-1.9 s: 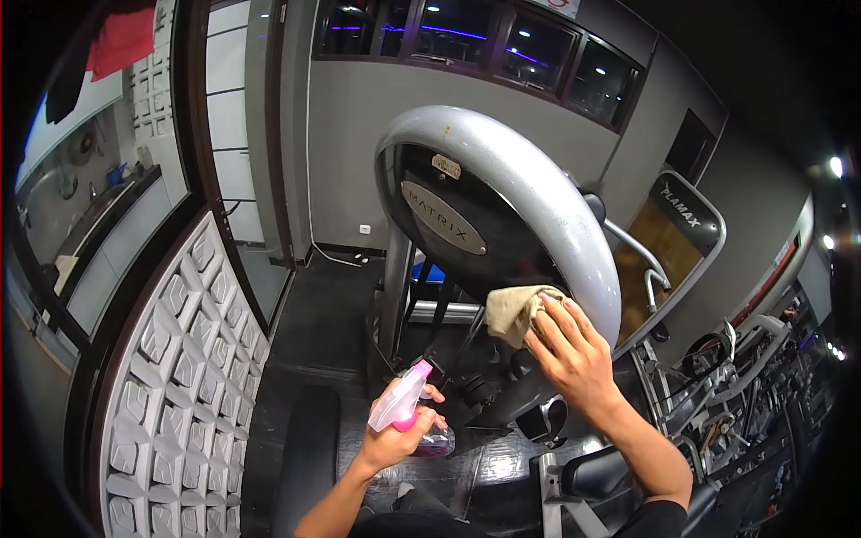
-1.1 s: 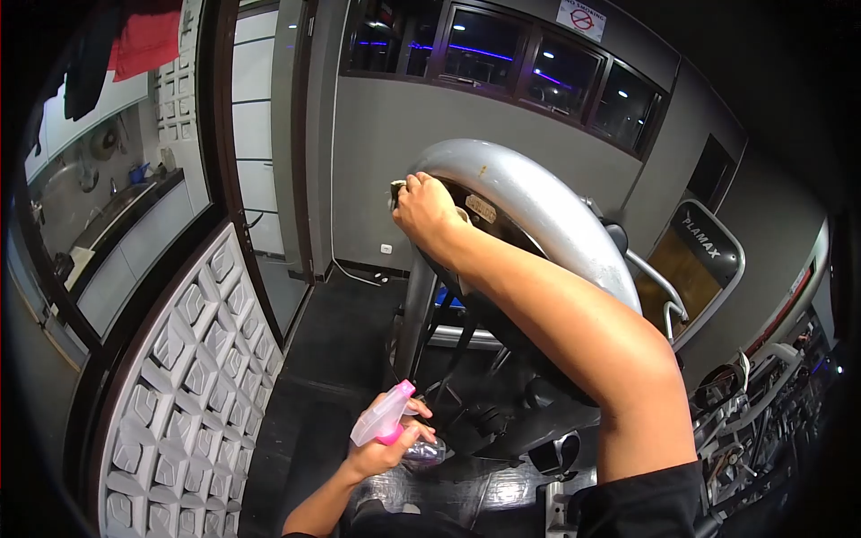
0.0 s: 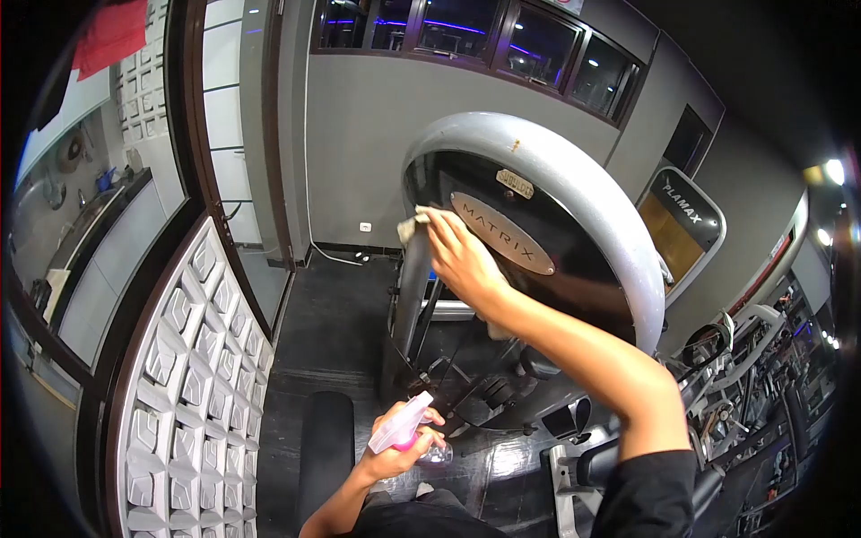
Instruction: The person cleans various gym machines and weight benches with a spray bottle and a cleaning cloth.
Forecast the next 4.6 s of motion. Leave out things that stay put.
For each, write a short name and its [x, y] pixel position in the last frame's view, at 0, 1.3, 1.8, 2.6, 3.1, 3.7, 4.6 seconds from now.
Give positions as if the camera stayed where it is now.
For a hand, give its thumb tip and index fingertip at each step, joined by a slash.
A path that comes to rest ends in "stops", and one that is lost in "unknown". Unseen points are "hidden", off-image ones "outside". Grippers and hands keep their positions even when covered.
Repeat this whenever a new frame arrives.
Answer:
clear spray bottle with pink nozzle: [414, 433] [524, 446] [542, 446] [600, 469] [594, 458] [577, 466] [561, 470]
beige cleaning cloth: [410, 226] [605, 373] [619, 209] [633, 434] [621, 425] [629, 358] [623, 383]
left hand: [431, 438]/[428, 415] [536, 445]/[539, 424] [556, 444]/[556, 420] [614, 471]/[609, 420] [606, 456]/[599, 420] [591, 461]/[583, 418] [575, 470]/[575, 433]
right hand: [448, 267]/[440, 237] [614, 383]/[614, 376] [619, 267]/[621, 242] [634, 408]/[634, 393] [618, 439]/[634, 384] [631, 369]/[635, 346] [615, 390]/[625, 374]

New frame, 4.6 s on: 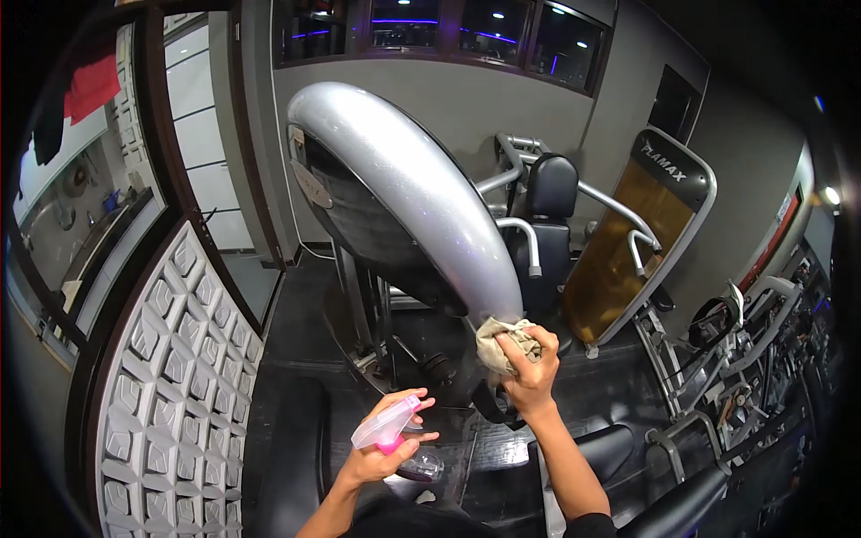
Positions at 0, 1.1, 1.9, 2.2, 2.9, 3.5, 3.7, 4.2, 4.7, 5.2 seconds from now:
clear spray bottle with pink nozzle: [397, 438] [401, 435] [413, 440] [399, 430] [417, 417] [439, 407] [408, 380] [312, 224] [253, 197] [257, 275]
beige cleaning cloth: [504, 344] [459, 238] [481, 225] [493, 235] [523, 306] [491, 246] [502, 282] [486, 221] [331, 115] [310, 100]
left hand: [421, 444]/[420, 397] [420, 441]/[427, 412] [430, 444]/[437, 417] [419, 433]/[423, 401] [440, 423]/[443, 393] [461, 404]/[452, 371] [430, 374]/[413, 337] [342, 199]/[341, 171] [276, 177]/[279, 155] [273, 265]/[275, 234]
right hand: [503, 355]/[495, 330] [472, 266]/[465, 201] [493, 256]/[494, 183] [506, 247]/[495, 193] [518, 317]/[525, 274] [497, 272]/[480, 220] [505, 306]/[490, 261] [492, 238]/[464, 175] [353, 135]/[311, 99] [338, 110]/[307, 89]

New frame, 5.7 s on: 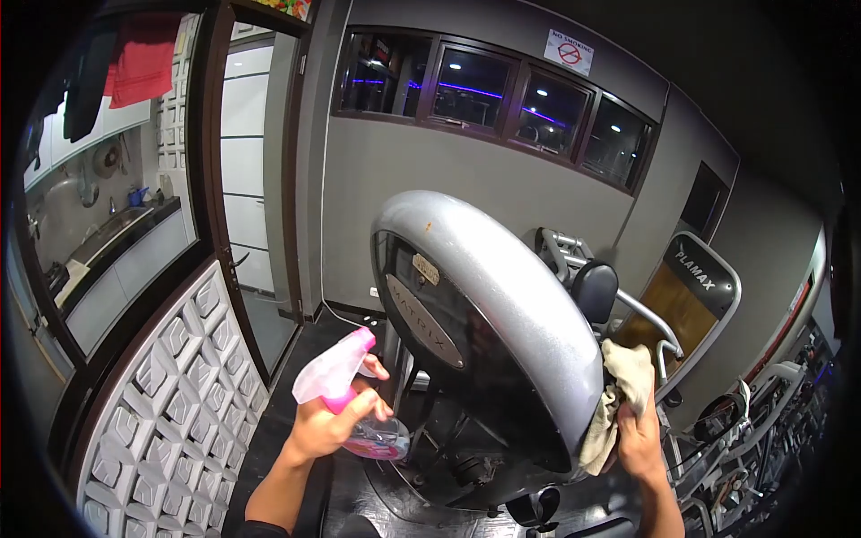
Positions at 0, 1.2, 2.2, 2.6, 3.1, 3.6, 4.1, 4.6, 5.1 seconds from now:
clear spray bottle with pink nozzle: [350, 401] [312, 326] [311, 328] [333, 335] [374, 389] [414, 472] [425, 519] [424, 520] [411, 526]
beige cleaning cloth: [616, 397] [382, 244] [389, 213] [510, 299] [393, 242] [562, 406] [497, 325] [575, 462] [535, 343]
left hand: [372, 396]/[372, 352] [326, 328]/[331, 301] [327, 330]/[331, 303] [350, 345]/[357, 312] [390, 394]/[393, 356] [438, 475]/[432, 436] [445, 519]/[442, 486] [448, 523]/[445, 493] [433, 529]/[430, 499]
right hand: [618, 413]/[622, 363] [389, 244]/[374, 244] [383, 206]/[381, 201] [536, 341]/[487, 279] [411, 241]/[399, 223] [567, 426]/[557, 409] [519, 347]/[502, 312] [567, 469]/[571, 456] [552, 356]/[543, 313]

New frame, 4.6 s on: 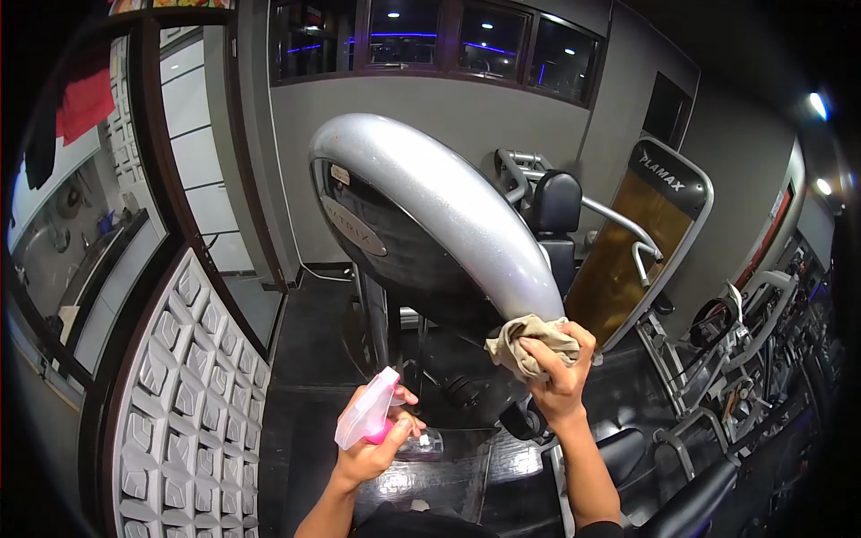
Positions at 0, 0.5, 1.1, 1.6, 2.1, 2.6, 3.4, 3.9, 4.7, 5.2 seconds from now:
clear spray bottle with pink nozzle: [383, 421] [375, 432] [452, 420] [489, 412] [512, 420] [488, 445] [492, 441] [483, 449] [432, 472] [429, 483]
beige cleaning cloth: [529, 344] [432, 208] [545, 353] [495, 213] [547, 305] [547, 329] [549, 340] [555, 354] [507, 403] [493, 390]
left hand: [409, 422]/[399, 389] [398, 433]/[389, 400] [469, 418]/[460, 383] [510, 406]/[492, 377] [530, 414]/[514, 389] [504, 436]/[490, 415] [510, 436]/[504, 416] [500, 446]/[494, 425] [451, 470]/[445, 453] [448, 483]/[443, 463]
right hand: [527, 356]/[517, 333] [458, 221]/[428, 176] [534, 366]/[551, 332] [512, 224]/[492, 176] [543, 317]/[545, 283] [535, 352]/[548, 319] [545, 359]/[559, 332] [545, 360]/[569, 343] [510, 419]/[500, 406] [485, 404]/[484, 393]

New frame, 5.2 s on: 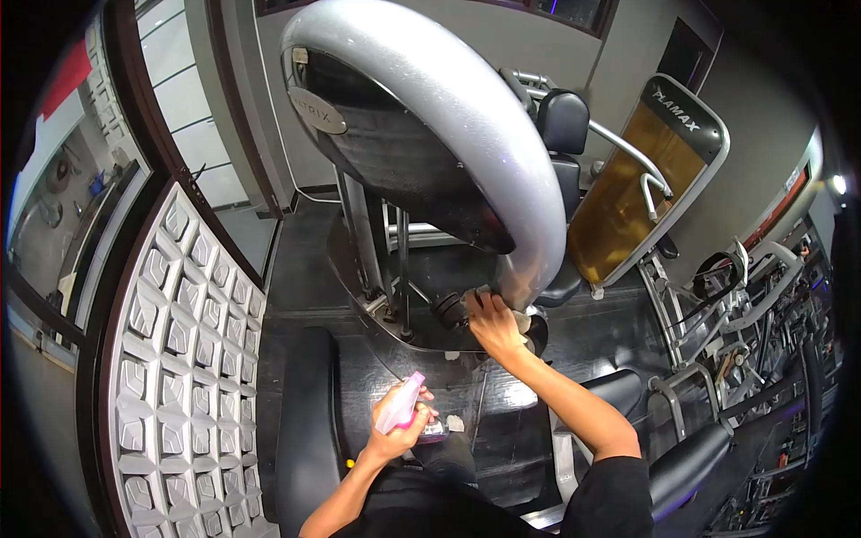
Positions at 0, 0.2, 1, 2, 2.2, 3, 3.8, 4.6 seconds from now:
clear spray bottle with pink nozzle: [406, 410] [407, 420] [407, 409] [410, 416] [417, 397] [404, 401] [365, 427] [356, 425]
beige cleaning cloth: [484, 307] [463, 313] [472, 325] [529, 339] [533, 338] [438, 360] [361, 309] [420, 363]
left hand: [427, 411]/[422, 386] [427, 422]/[425, 399] [424, 413]/[421, 393] [420, 407]/[415, 398] [424, 399]/[417, 392] [410, 402]/[402, 391] [370, 427]/[362, 419] [361, 425]/[353, 418]
right hand: [475, 323]/[474, 310] [462, 331]/[463, 323] [478, 344]/[473, 330] [533, 351]/[538, 322] [532, 349]/[540, 321] [439, 354]/[432, 350] [366, 304]/[364, 303] [422, 352]/[420, 353]

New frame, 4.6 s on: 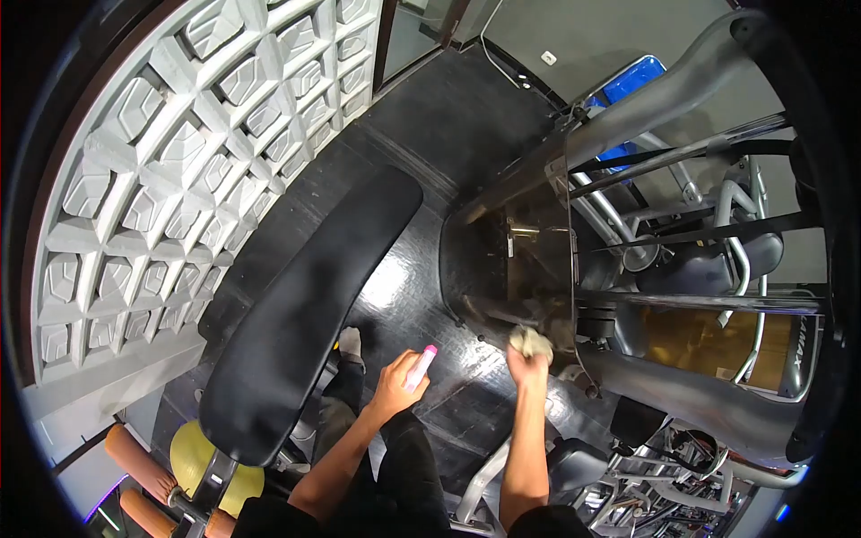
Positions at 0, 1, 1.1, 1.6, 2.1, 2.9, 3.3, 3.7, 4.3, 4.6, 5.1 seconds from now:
clear spray bottle with pink nozzle: [420, 370] [393, 361] [395, 363] [424, 358] [418, 368] [419, 397] [374, 421] [299, 459] [229, 505] [231, 521] [260, 509]
beige cleaning cloth: [530, 343] [511, 315] [509, 258] [505, 312] [527, 245] [537, 354] [523, 315] [507, 334] [235, 406] [253, 462] [238, 433]
left hand: [424, 373]/[424, 360] [398, 364]/[395, 350] [400, 366]/[397, 350] [427, 367]/[425, 346] [423, 373]/[421, 356] [422, 399]/[426, 388] [385, 424]/[378, 412] [302, 452]/[291, 446] [219, 495]/[208, 496] [221, 512]/[211, 514] [246, 505]/[245, 506]
right hand: [540, 334]/[541, 335] [508, 334]/[504, 315] [503, 282]/[500, 260] [501, 323]/[500, 306] [520, 272]/[520, 255] [529, 373]/[525, 354] [522, 334]/[519, 313] [503, 343]/[495, 325] [239, 408]/[227, 398] [245, 439]/[247, 452] [230, 433]/[223, 424]

